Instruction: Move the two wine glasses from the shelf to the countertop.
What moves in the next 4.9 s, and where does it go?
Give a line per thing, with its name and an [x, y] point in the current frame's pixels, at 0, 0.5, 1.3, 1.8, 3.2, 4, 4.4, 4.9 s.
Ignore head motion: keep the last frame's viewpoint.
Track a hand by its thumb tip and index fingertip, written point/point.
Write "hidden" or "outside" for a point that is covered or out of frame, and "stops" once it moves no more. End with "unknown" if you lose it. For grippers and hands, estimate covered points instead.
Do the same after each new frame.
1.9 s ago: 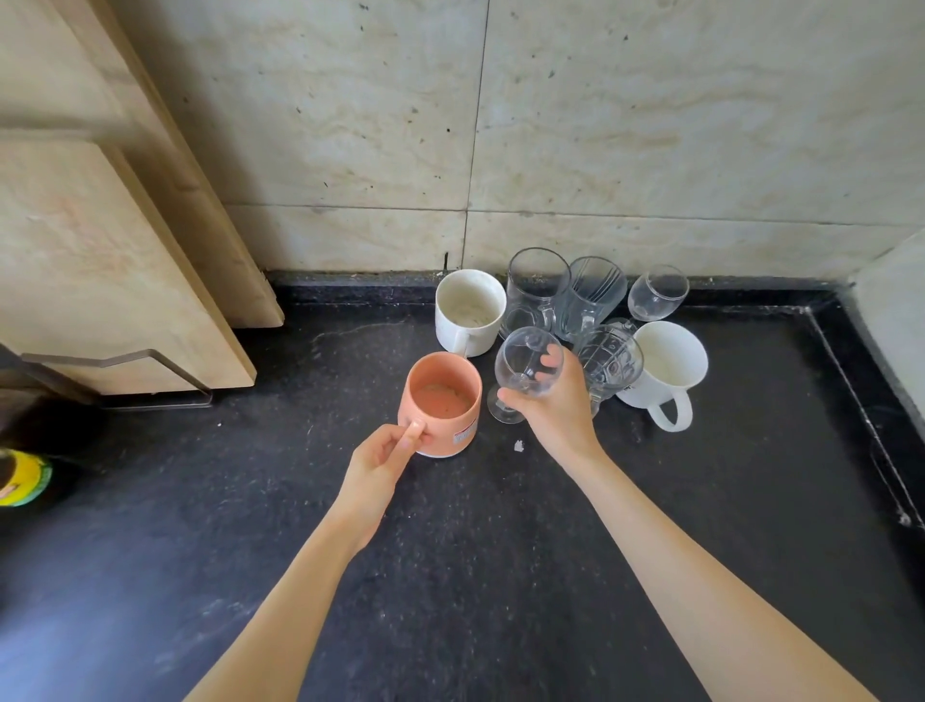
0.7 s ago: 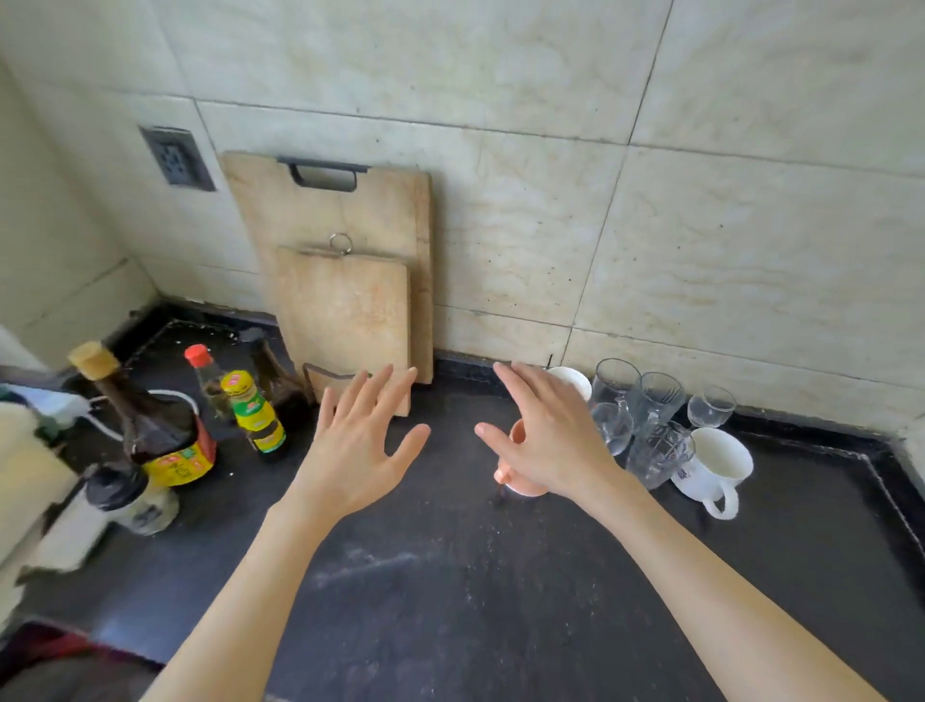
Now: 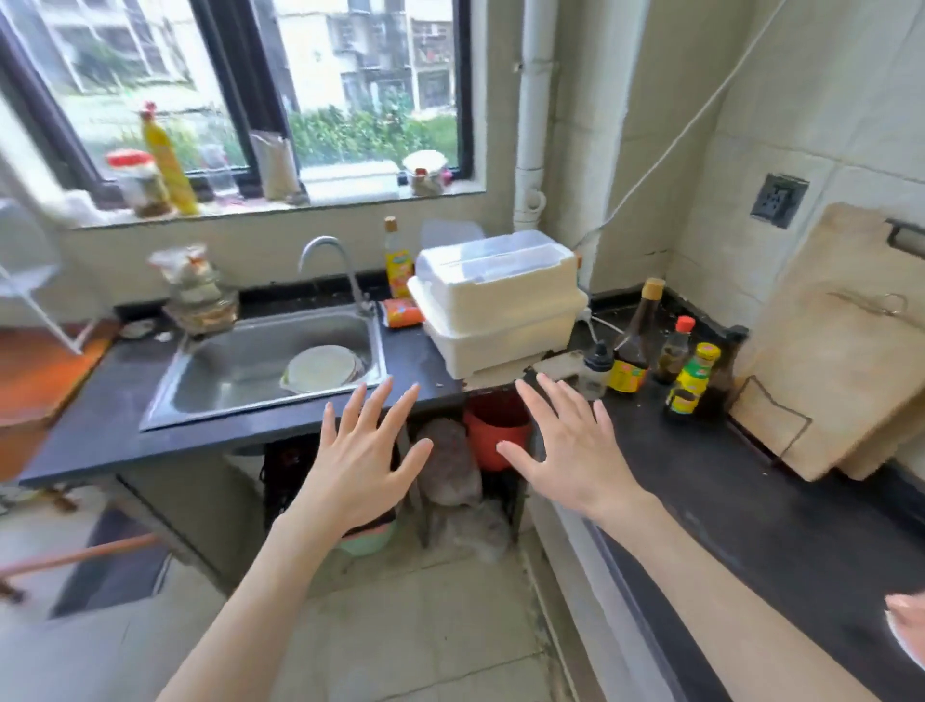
left hand: [425, 436]/[415, 376] outside outside outside outside outside outside outside
right hand: [500, 437]/[518, 371] outside outside outside outside outside outside outside

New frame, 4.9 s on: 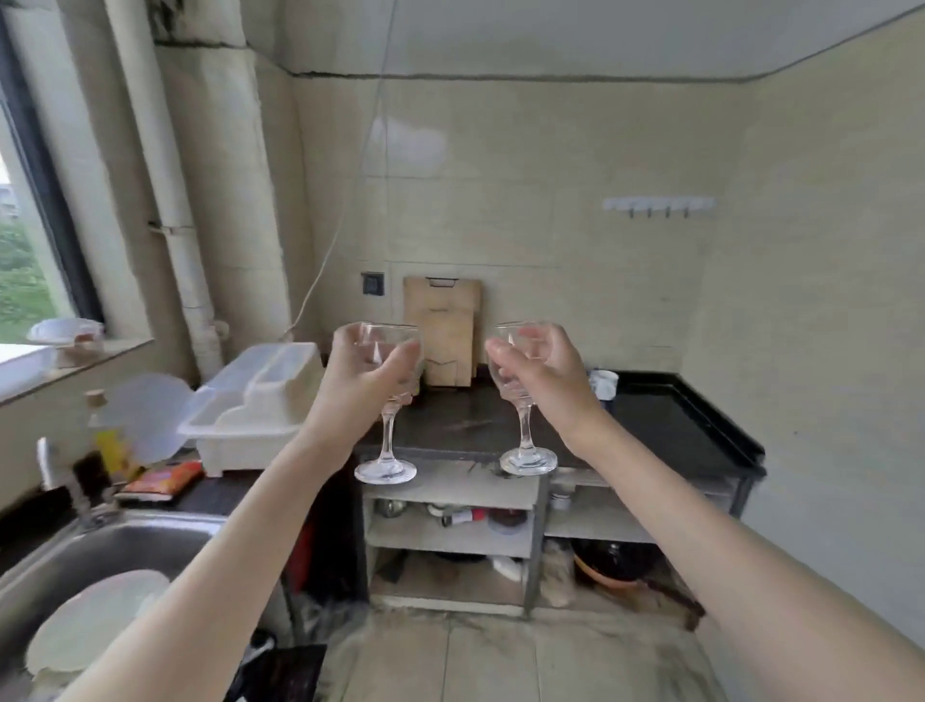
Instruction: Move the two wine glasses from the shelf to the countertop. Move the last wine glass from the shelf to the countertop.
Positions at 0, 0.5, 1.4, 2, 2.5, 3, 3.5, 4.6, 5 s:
clear wine glass: [387, 384] [516, 337] [569, 361] [560, 385] stops
clear wine glass: [522, 379] [595, 348] [615, 359] [596, 388] stops
left hand: [418, 340]/[406, 331] [537, 312]/[525, 312] [581, 354]/[568, 344] [568, 383]/[557, 375] [569, 383]/[559, 371] [570, 383]/[557, 373] [570, 367]/[555, 352] outside unknown
right hand: [484, 342]/[511, 330] [578, 321]/[594, 317] [605, 352]/[611, 339] [589, 379]/[595, 372] [587, 384]/[593, 376] [590, 380]/[597, 370] [595, 362]/[593, 352] [233, 635]/[152, 577] outside

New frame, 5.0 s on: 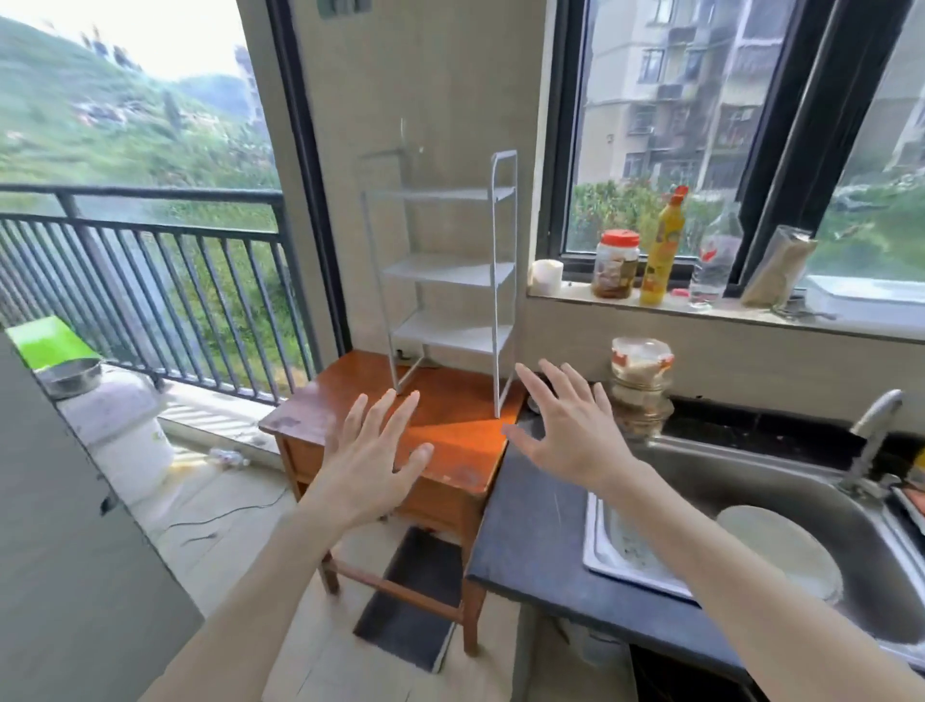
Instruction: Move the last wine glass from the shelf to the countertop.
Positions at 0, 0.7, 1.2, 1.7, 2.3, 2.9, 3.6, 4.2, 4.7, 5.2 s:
clear wine glass: [413, 148] [413, 148] [410, 142] [423, 148] [414, 130] [663, 291] hidden hidden hidden hidden
left hand: [426, 439]/[414, 386] [388, 184]/[381, 162] [418, 137]/[396, 120] [431, 136]/[412, 130] [420, 109]/[411, 100] [681, 270]/[676, 242] unknown
right hand: [502, 423]/[517, 360] [418, 184]/[429, 166] [435, 193]/[447, 198] [435, 193]/[445, 189] [429, 173]/[443, 150] [726, 373]/[796, 336] unknown

